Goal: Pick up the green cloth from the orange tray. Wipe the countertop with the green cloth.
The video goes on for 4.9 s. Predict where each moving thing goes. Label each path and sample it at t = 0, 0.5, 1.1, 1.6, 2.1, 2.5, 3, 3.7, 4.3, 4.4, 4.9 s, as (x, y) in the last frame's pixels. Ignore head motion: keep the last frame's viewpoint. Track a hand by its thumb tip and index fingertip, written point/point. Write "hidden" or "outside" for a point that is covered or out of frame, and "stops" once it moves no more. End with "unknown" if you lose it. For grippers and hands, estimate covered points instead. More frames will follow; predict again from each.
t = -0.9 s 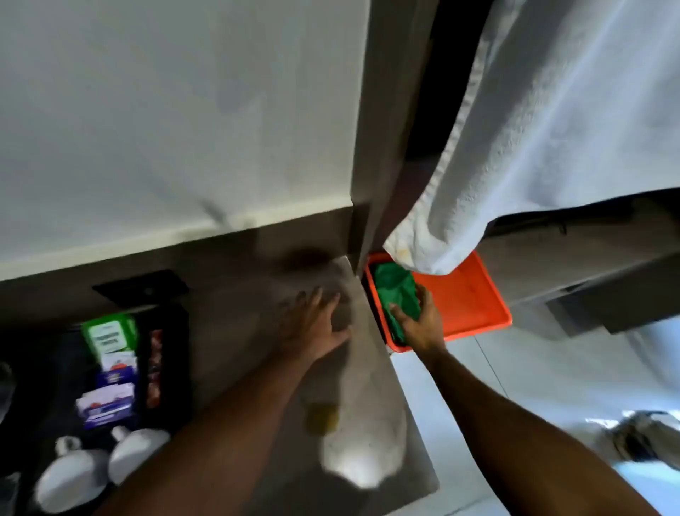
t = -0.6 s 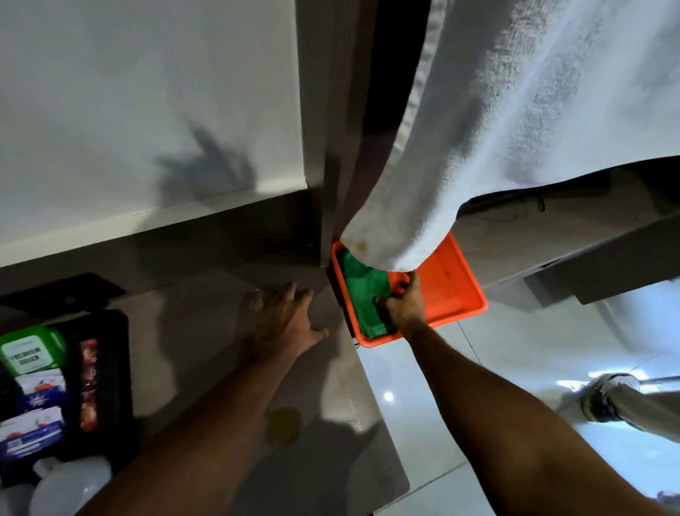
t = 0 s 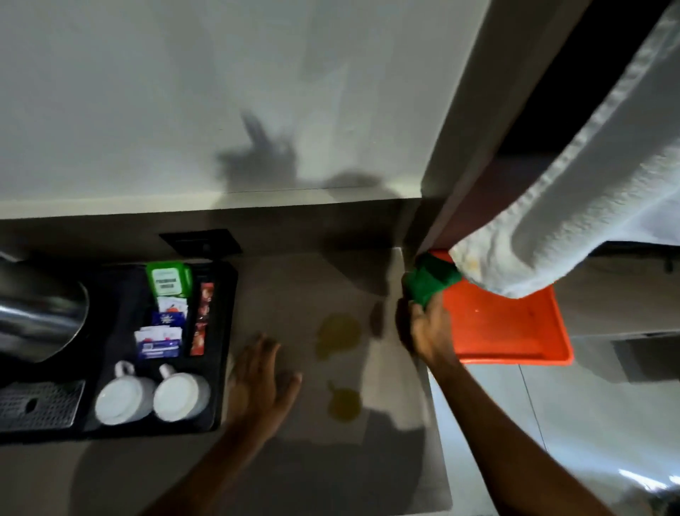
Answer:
green cloth: (430, 280) (372, 289) (312, 288) (300, 299) (323, 309) (357, 357) (309, 301) (327, 462) (401, 440) (398, 371) (333, 457)
left hand: (300, 371)/(276, 348) (282, 408)/(272, 370) (282, 407)/(270, 368) (277, 435)/(270, 395) (275, 434)/(268, 395) (274, 433)/(266, 394) (274, 432)/(265, 392) (255, 455)/(246, 416) (258, 454)/(245, 414) (260, 455)/(248, 414) (261, 457)/(251, 415)
right hand: (413, 305)/(422, 298) (339, 288)/(346, 267) (279, 315)/(279, 292) (272, 330)/(268, 307) (276, 341)/(289, 310) (334, 361)/(326, 340) (281, 303)/(274, 279) (295, 460)/(302, 418) (379, 428)/(382, 394) (378, 361)/(383, 332) (304, 453)/(312, 411)

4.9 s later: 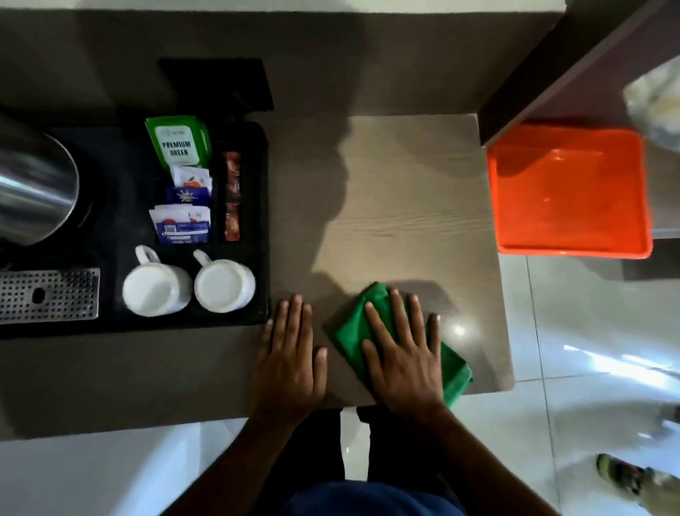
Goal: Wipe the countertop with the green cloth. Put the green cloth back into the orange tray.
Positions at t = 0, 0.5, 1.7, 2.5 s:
green cloth: (402, 346) (411, 213) (434, 337) (533, 205)
left hand: (319, 347)/(303, 307) (322, 348)/(316, 309) (343, 356)/(321, 324) (439, 284)/(405, 236)
right hand: (368, 342)/(373, 303) (379, 213)/(385, 178) (422, 360)/(410, 341) (562, 198)/(553, 186)

